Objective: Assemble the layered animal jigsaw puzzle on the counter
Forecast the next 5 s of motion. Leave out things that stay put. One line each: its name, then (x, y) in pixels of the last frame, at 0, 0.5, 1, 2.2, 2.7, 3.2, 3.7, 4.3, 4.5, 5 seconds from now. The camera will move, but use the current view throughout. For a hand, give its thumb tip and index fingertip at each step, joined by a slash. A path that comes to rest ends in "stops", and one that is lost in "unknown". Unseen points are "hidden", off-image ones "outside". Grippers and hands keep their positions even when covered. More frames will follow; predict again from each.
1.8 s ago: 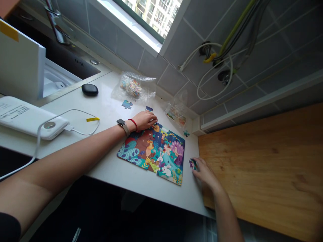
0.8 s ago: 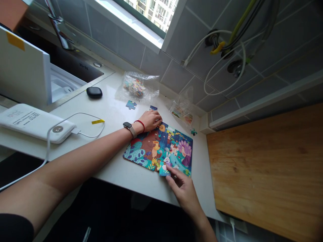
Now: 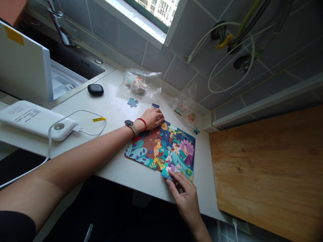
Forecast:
purple and turquoise puzzle piece: (167, 173) (180, 169) (184, 168) (165, 164) (166, 164) stops
left hand: (164, 119)/(163, 120) (164, 119)/(162, 120) (164, 119)/(162, 120) (163, 119)/(162, 120) (164, 119)/(162, 120) (163, 118)/(163, 119) (164, 118)/(163, 120) (156, 97)/(157, 107) (150, 89)/(154, 103) (155, 94)/(155, 106)
right hand: (169, 180)/(167, 172) (180, 181)/(180, 168) (187, 178)/(182, 170) (161, 175)/(159, 165) (161, 179)/(158, 165) (170, 174)/(168, 161) (170, 174)/(171, 159) (169, 173)/(171, 158) (168, 174)/(170, 158) (197, 137)/(193, 134)

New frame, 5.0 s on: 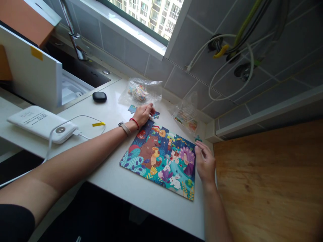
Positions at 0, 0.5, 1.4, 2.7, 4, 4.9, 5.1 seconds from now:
dark blue corner puzzle piece: (155, 114) (156, 114) (155, 114) (155, 115) (153, 126) stops
left hand: (154, 101)/(154, 113) (157, 107)/(157, 117) (152, 115)/(154, 107) (153, 113)/(151, 112) (155, 130)/(160, 127) stops
right hand: (197, 146)/(194, 143) (197, 141)/(198, 138) (197, 141)/(197, 139) (197, 142)/(197, 138) (197, 142)/(195, 139) (197, 142)/(204, 141) (198, 143)/(203, 141)

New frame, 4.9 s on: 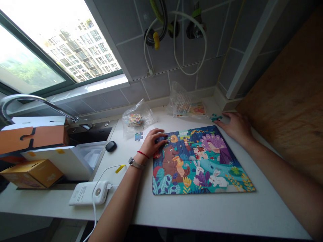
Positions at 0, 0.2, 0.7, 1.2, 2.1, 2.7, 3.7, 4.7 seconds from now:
teal green puzzle piece: (216, 118) (216, 118) (214, 117) (215, 113) (193, 148) (194, 152) (196, 149) (197, 150)
left hand: (166, 141)/(167, 136) (167, 141)/(167, 137) (167, 140)/(167, 136) (167, 140)/(167, 137) (188, 157)/(189, 151) (192, 162)/(190, 157) (191, 162)/(192, 156) (194, 171)/(197, 160)
right hand: (215, 121)/(222, 114) (218, 121)/(223, 115) (214, 119)/(217, 116) (216, 113)/(223, 113) (193, 149)/(197, 156) (199, 158)/(195, 152) (199, 153)/(197, 146) (199, 153)/(203, 152)

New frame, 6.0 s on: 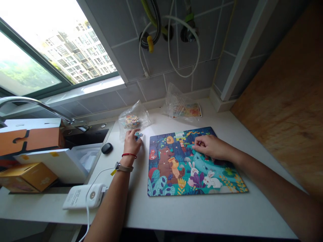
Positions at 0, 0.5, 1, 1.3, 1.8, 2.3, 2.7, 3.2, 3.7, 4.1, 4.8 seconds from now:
light blue puzzle piece: (138, 135) (139, 136) (151, 137) (164, 142) (164, 141) (172, 139) (175, 137) (177, 136) stops
left hand: (138, 139)/(140, 131) (140, 139)/(139, 131) (156, 135)/(156, 134) (165, 142)/(170, 142) (157, 144)/(166, 142) (166, 147)/(174, 143) (170, 149)/(177, 145) (173, 151)/(178, 146) (173, 151)/(178, 146) (178, 156)/(179, 142) (177, 151)/(174, 137)
right hand: (189, 148)/(198, 150) (190, 148)/(198, 151) (190, 148)/(198, 150) (192, 147)/(198, 151) (181, 158)/(173, 153) (183, 156)/(177, 147) (184, 149)/(181, 142) (184, 148)/(181, 141) (185, 148)/(181, 137) (184, 148)/(179, 138) (182, 148)/(178, 136)

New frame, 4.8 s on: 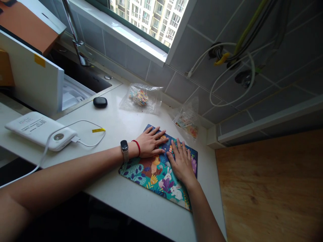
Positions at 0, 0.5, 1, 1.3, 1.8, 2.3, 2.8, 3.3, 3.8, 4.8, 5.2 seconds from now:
left hand: (164, 152)/(168, 139) (164, 152)/(168, 139) (164, 152)/(168, 139) (163, 150)/(167, 141) (167, 176)/(171, 154) (160, 199)/(173, 183) (160, 194)/(172, 180) (159, 191)/(166, 179) (165, 179)/(167, 163) (134, 104)/(132, 97) (138, 109)/(138, 101)
right hand: (168, 152)/(171, 140) (167, 151)/(171, 140) (167, 150)/(171, 139) (169, 149)/(172, 140) (172, 148)/(174, 142) (188, 150)/(184, 146) (199, 153)/(198, 152) unknown

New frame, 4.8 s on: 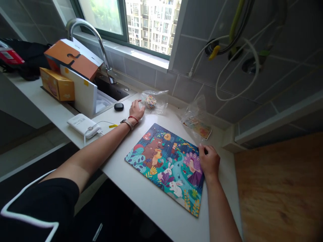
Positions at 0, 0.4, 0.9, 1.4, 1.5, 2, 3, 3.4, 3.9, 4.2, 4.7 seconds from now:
clear plastic bag of puzzle pieces: (152, 102) (153, 102) (152, 101) (152, 101) (152, 101) (153, 104) (155, 106) stops
left hand: (144, 107)/(143, 102) (147, 111)/(147, 104) (146, 111)/(148, 106) (144, 112)/(147, 107) (145, 111)/(147, 109) (139, 105)/(140, 106) (139, 106)/(140, 107) (140, 106)/(141, 107) (139, 107)/(141, 108) stops
right hand: (201, 144)/(199, 150) (199, 143)/(199, 149) (199, 144)/(199, 150) (199, 145)/(199, 150) (200, 145)/(199, 150) (198, 145)/(198, 150) (160, 109)/(163, 106) (146, 106)/(151, 102) (145, 107)/(148, 109) (147, 104)/(149, 105) (143, 110)/(146, 109)

